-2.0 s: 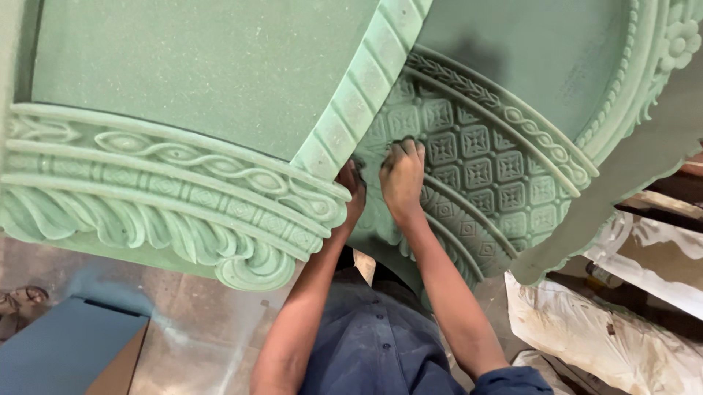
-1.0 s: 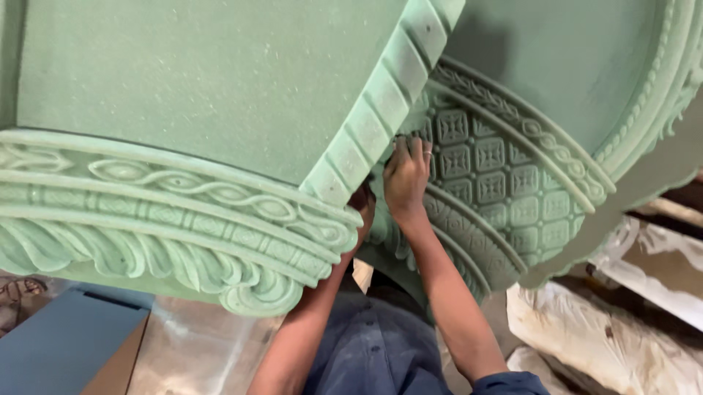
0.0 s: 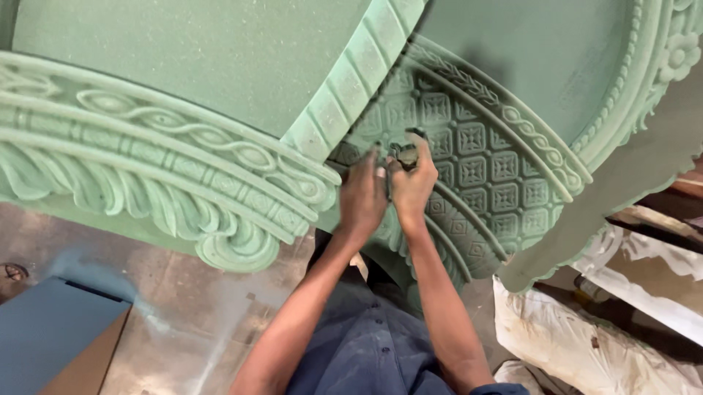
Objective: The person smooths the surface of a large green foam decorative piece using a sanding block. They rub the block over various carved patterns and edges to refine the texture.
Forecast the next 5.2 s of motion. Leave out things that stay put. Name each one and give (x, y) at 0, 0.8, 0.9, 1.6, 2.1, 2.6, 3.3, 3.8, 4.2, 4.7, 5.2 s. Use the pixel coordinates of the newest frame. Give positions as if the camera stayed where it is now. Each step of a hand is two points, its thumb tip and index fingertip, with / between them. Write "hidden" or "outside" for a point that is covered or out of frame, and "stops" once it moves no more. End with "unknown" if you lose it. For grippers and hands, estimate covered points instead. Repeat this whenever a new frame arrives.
dark folded sanding pad: (406, 156) (464, 122) (457, 112) (433, 109) (434, 117) (435, 114) (433, 106) (428, 109) (421, 102) (435, 113) (433, 114)
small dark sanding piece: (349, 154) (348, 159) (346, 161) hidden hidden (384, 122) hidden hidden hidden hidden hidden
left hand: (381, 171)/(373, 146) (386, 137)/(382, 136) (386, 138)/(382, 140) (380, 131)/(376, 120) (378, 132)/(375, 121) (387, 127)/(380, 129) (376, 98)/(371, 92) (373, 86)/(371, 85) (373, 92)/(368, 88) (373, 84)/(365, 74) (353, 124)/(343, 111)
right hand: (394, 161)/(404, 146) (450, 114)/(453, 113) (446, 105)/(451, 104) (425, 102)/(430, 99) (424, 109)/(430, 108) (424, 112)/(431, 108) (419, 102)/(428, 97) (421, 107)/(429, 98) (417, 104)/(425, 94) (422, 107)/(431, 98) (424, 105)/(435, 98)

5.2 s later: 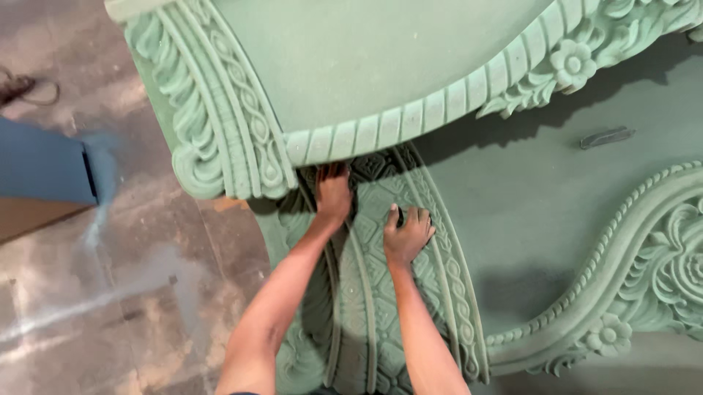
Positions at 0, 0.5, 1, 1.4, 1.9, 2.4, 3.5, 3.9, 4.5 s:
left hand: (347, 177)/(348, 163) (340, 182)/(344, 179) (343, 174)/(348, 161) (324, 170)/(321, 160) (357, 154)/(360, 143) (357, 153)/(351, 147) (358, 154)/(354, 144) (355, 152)/(353, 145) (382, 125)/(374, 113)

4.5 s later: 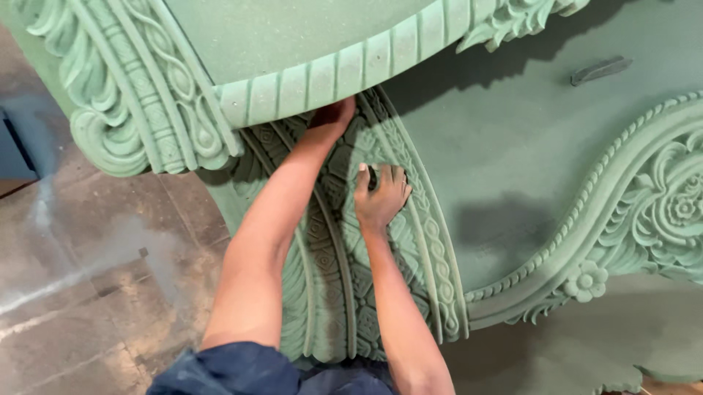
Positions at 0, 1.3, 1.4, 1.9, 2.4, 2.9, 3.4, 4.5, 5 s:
dark folded sanding pad: (371, 178) (372, 172) (373, 174) (373, 168) (372, 175) (373, 171) (379, 172) (377, 170) (380, 164)
small dark sanding piece: hidden hidden hidden hidden hidden hidden (277, 114) hidden (302, 137)
left hand: (346, 75)/(336, 61) (285, 109)/(285, 93) (287, 105)/(287, 88) (283, 103)/(285, 89) (271, 102)/(271, 95) (285, 100)/(286, 89) (278, 119)/(268, 106) (299, 121)/(296, 94) (302, 145)/(299, 132)

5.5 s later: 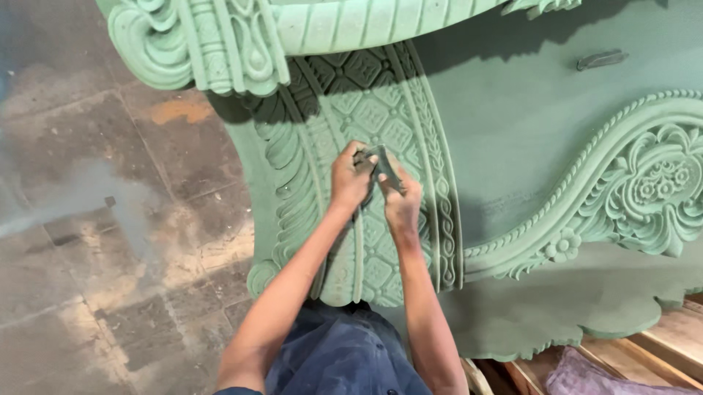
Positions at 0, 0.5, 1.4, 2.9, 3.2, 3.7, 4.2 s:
dark folded sanding pad: (388, 169) (332, 133) hidden (313, 128) (304, 120) hidden hidden
left hand: (375, 159)/(371, 155) (334, 145)/(330, 128) (328, 140)/(327, 123) (314, 132)/(310, 116) (309, 126)/(303, 110) (355, 128)/(349, 99) (359, 118)/(354, 93)
right hand: (382, 179)/(385, 157) (359, 133)/(373, 104) (345, 81)/(355, 63) (322, 93)/(330, 62) (353, 216)/(363, 180) (377, 188)/(391, 153) (377, 138)/(390, 106)

